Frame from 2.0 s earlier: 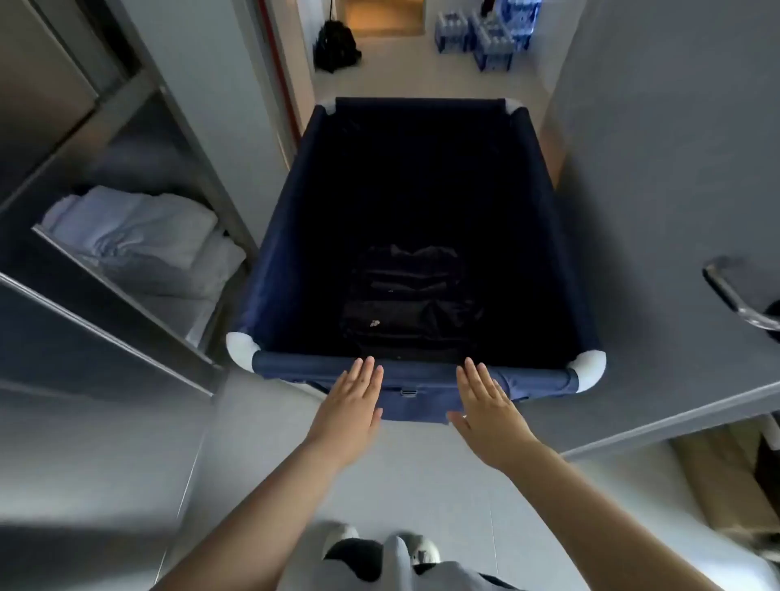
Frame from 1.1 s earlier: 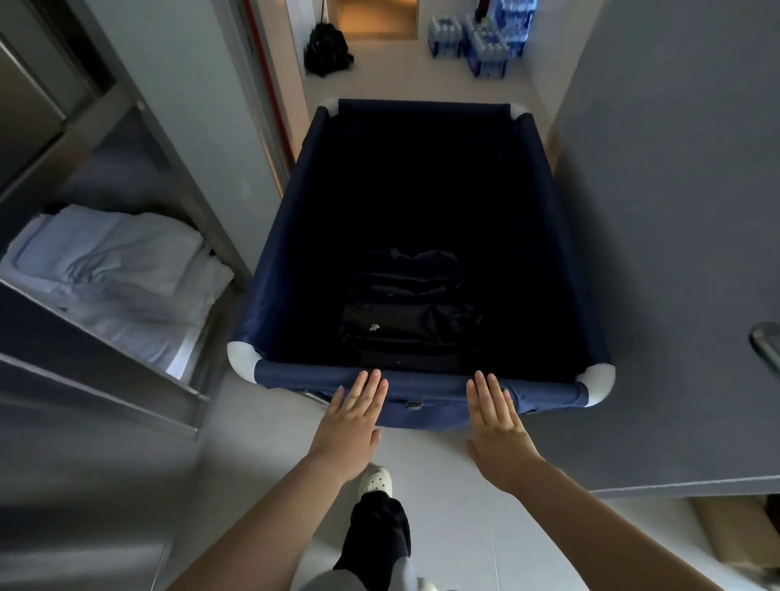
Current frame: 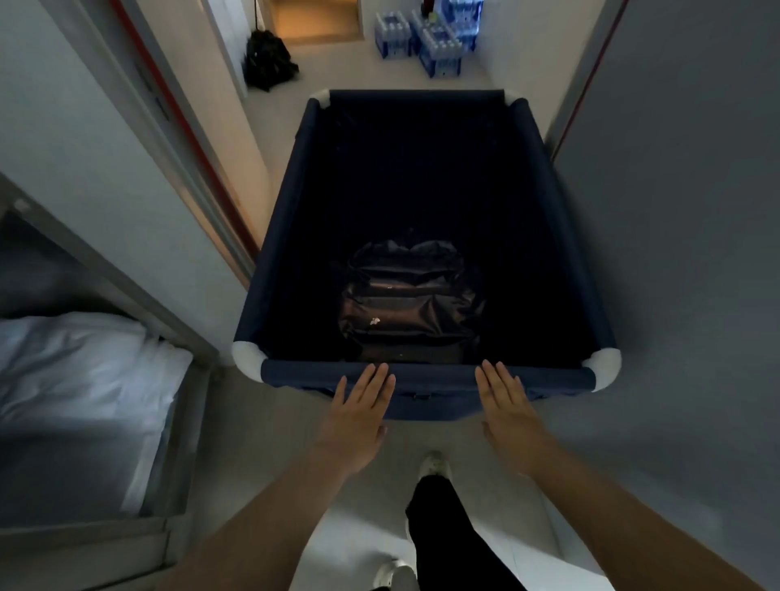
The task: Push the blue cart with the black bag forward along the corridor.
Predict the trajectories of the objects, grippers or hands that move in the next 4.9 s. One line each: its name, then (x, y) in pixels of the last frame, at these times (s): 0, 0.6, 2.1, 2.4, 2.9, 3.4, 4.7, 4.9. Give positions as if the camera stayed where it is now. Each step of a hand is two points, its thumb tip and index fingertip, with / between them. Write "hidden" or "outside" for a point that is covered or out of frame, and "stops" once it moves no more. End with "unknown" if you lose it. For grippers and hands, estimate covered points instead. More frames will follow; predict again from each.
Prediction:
blue fabric cart with black liner: (420, 238) (426, 158) (407, 34) (408, 18) outside outside outside outside
left hand: (384, 421)/(387, 373) (392, 304)/(392, 265) (396, 122)/(396, 100) (393, 104)/(395, 80) (377, 71)/(378, 54) (349, 57)/(356, 41) (298, 2)/outside (296, 0)/outside
right hand: (489, 426)/(479, 375) (470, 298)/(468, 258) (447, 122)/(447, 99) (440, 100)/(443, 76) (423, 71)/(427, 56) (393, 53)/(402, 40) (321, 10)/(330, 0) (318, 11)/(327, 2)

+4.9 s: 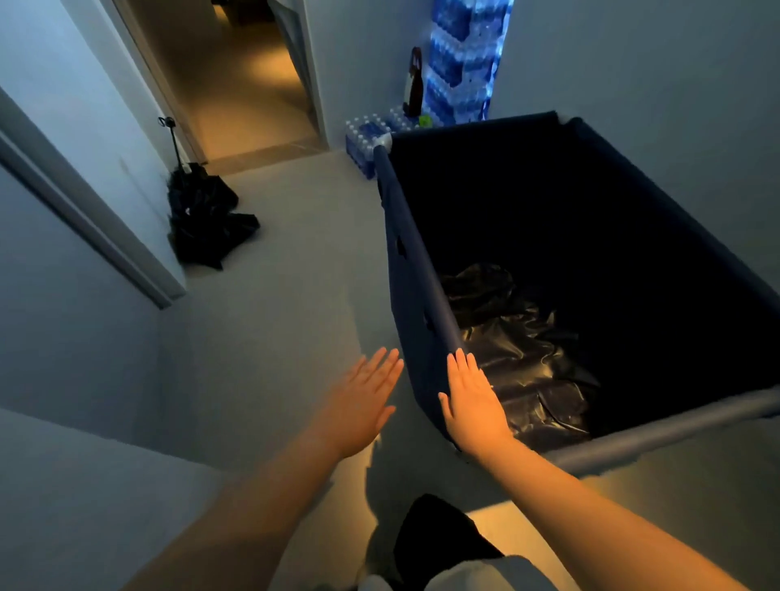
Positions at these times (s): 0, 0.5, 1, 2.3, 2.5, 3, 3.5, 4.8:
blue fabric cart with black liner: (555, 283) (517, 245) (502, 237) (516, 204) (522, 206) (535, 207) (547, 208) (610, 244)
left hand: (395, 397)/(401, 351) (377, 267)/(387, 233) (409, 227)/(429, 204) (416, 222)/(450, 215) (427, 217)/(459, 211) (442, 231)/(468, 225) (451, 284)/(477, 297) (558, 365)/(605, 383)
right hand: (441, 387)/(455, 350) (423, 283)/(434, 253) (420, 270)/(435, 235) (436, 303)/(470, 279) (441, 296)/(474, 273) (434, 312)/(470, 277) (445, 350)/(484, 317) (596, 449)/(621, 399)

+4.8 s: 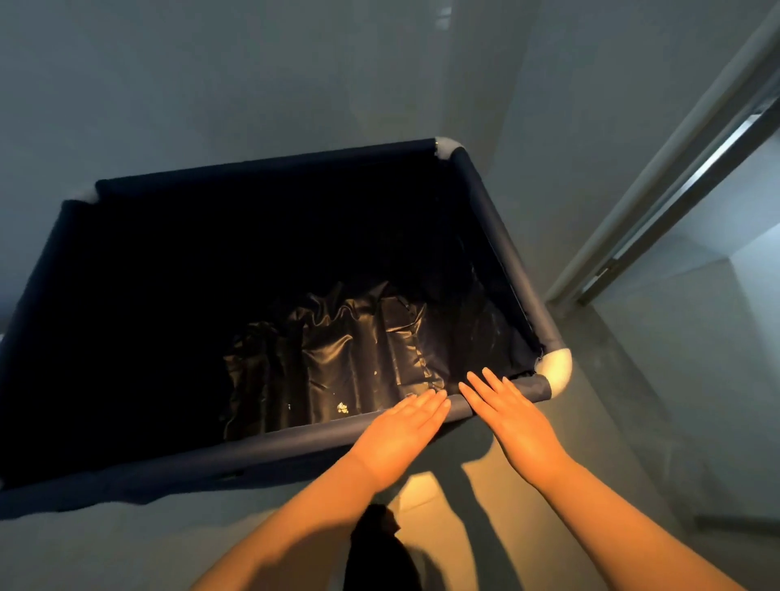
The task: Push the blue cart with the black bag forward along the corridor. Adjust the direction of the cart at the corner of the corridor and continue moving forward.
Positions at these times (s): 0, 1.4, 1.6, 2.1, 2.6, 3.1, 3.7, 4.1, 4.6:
blue fabric cart with black liner: (283, 311) (490, 235) (491, 226) (427, 206) (383, 183) (373, 185) (425, 196) (478, 201) (513, 207)
left hand: (415, 424)/(449, 391) (631, 323)/(664, 294) (608, 325)/(645, 297) (487, 322)/(532, 295) (407, 298)/(420, 276) (410, 299)/(429, 275) (504, 327)/(517, 297) (568, 325)/(584, 297) (529, 318)/(564, 282)
right hand: (501, 417)/(461, 377) (683, 309)/(658, 277) (676, 311)/(646, 278) (574, 326)/(549, 283) (460, 310)/(440, 269) (487, 315)/(452, 274) (567, 318)/(545, 281) (627, 333)/(598, 299) (615, 315)/(591, 280)

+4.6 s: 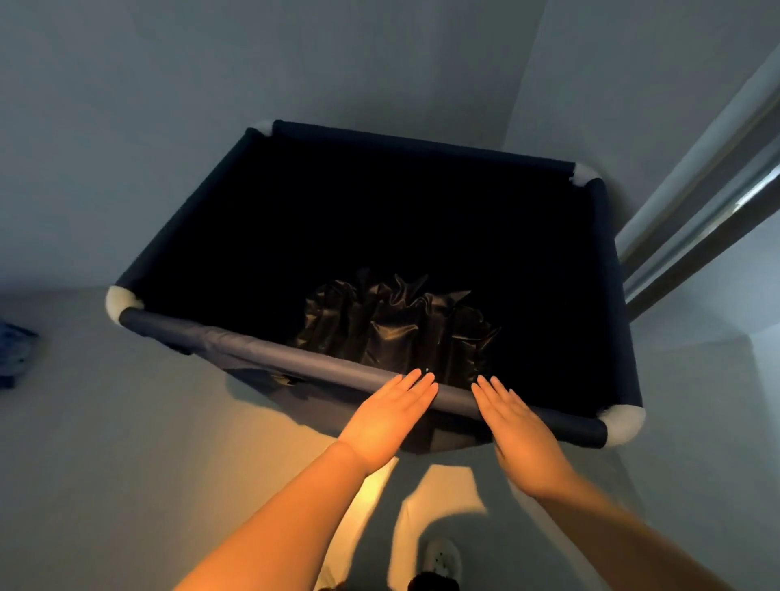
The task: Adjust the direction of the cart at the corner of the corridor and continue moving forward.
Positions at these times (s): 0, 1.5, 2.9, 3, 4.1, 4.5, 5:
blue fabric cart with black liner: (400, 278) (252, 206) (264, 163) (265, 165) (239, 164) (240, 164) (281, 204)
left hand: (394, 409)/(437, 375) (100, 185)/(117, 159) (241, 144)/(253, 139) (243, 149)/(257, 147) (196, 162)/(215, 153) (196, 169)/(210, 159) (222, 200)/(236, 191)
right hand: (500, 421)/(476, 376) (167, 196)/(190, 179) (218, 181)/(240, 170) (215, 184)/(237, 174) (183, 192)/(204, 179) (177, 187)/(195, 175) (211, 231)/(230, 218)

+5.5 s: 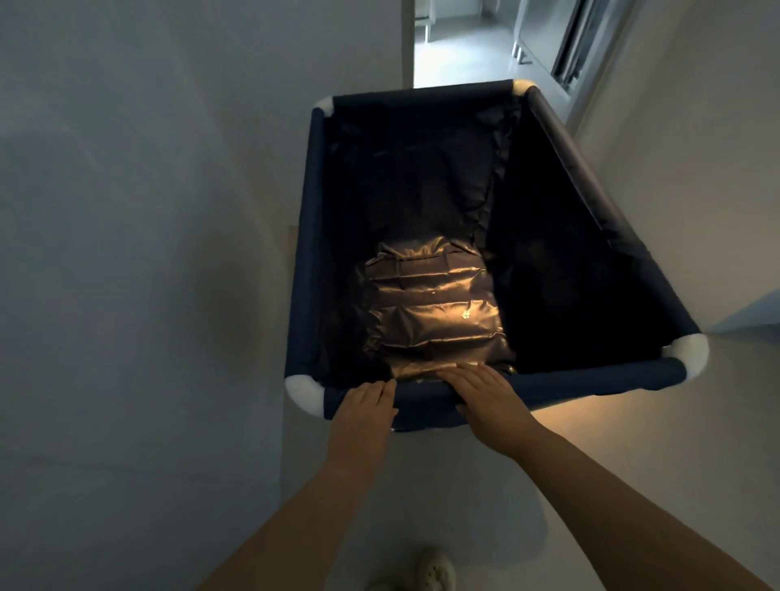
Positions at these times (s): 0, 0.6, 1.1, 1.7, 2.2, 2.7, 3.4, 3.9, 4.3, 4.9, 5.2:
blue fabric cart with black liner: (457, 246) (494, 210) (497, 164) (463, 126) (449, 104) (464, 112) (518, 173) (590, 199) (642, 210) (619, 189) (570, 170)
left hand: (389, 428)/(386, 392) (455, 383)/(446, 351) (483, 326)/(472, 298) (444, 271)/(435, 245) (421, 238)/(412, 212) (433, 246)/(425, 223) (529, 344)/(513, 314) (596, 385)/(579, 358) (682, 394)/(660, 366) (651, 363)/(635, 337) (597, 346)/(590, 310)
right hand: (457, 399)/(440, 365) (513, 347)/(493, 320) (532, 291)/(510, 267) (486, 234)/(468, 215) (473, 221)/(449, 198) (480, 221)/(458, 199) (571, 301)/(544, 280) (645, 337)/(617, 317) (716, 340)/(686, 323) (714, 316)/(678, 305) (668, 299)/(627, 292)

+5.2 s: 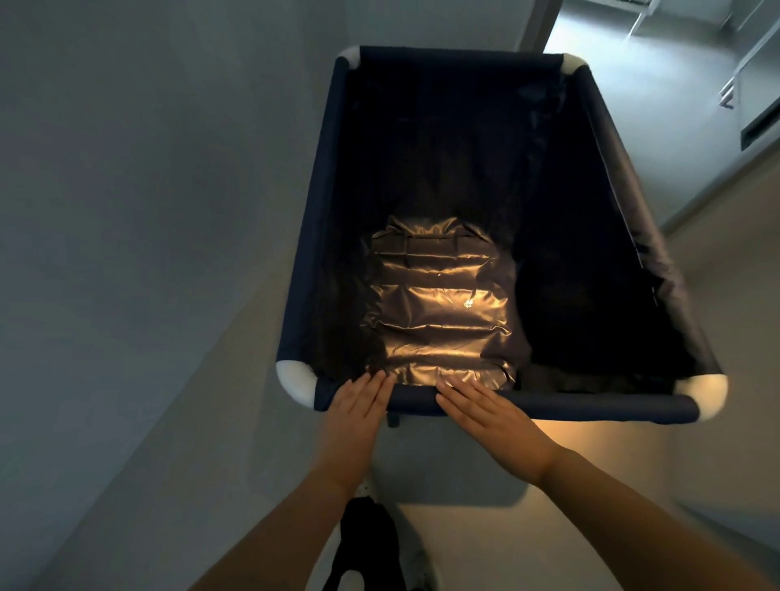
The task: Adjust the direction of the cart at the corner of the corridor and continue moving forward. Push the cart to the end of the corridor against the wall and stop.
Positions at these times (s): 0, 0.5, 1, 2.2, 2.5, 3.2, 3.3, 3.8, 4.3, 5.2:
blue fabric cart with black liner: (475, 229) (450, 166) (458, 114) (402, 70) (396, 74) (375, 125) (370, 128) (360, 160) (369, 213) (447, 283)
left hand: (369, 417)/(384, 380) (348, 335)/(362, 299) (333, 256)/(349, 221) (266, 154)/(281, 146) (268, 165)/(282, 148) (256, 231)/(267, 214) (251, 238)/(264, 221) (236, 266)/(247, 252) (234, 351)/(246, 324) (341, 471)/(350, 438)
right hand: (496, 428)/(441, 389) (493, 351)/(439, 308) (466, 269)/(419, 233) (340, 184)/(319, 143) (347, 195)/(323, 154) (354, 274)/(339, 223) (382, 280)/(387, 237) (419, 329)/(447, 301) (466, 409)/(491, 373) (609, 460)/(621, 420)

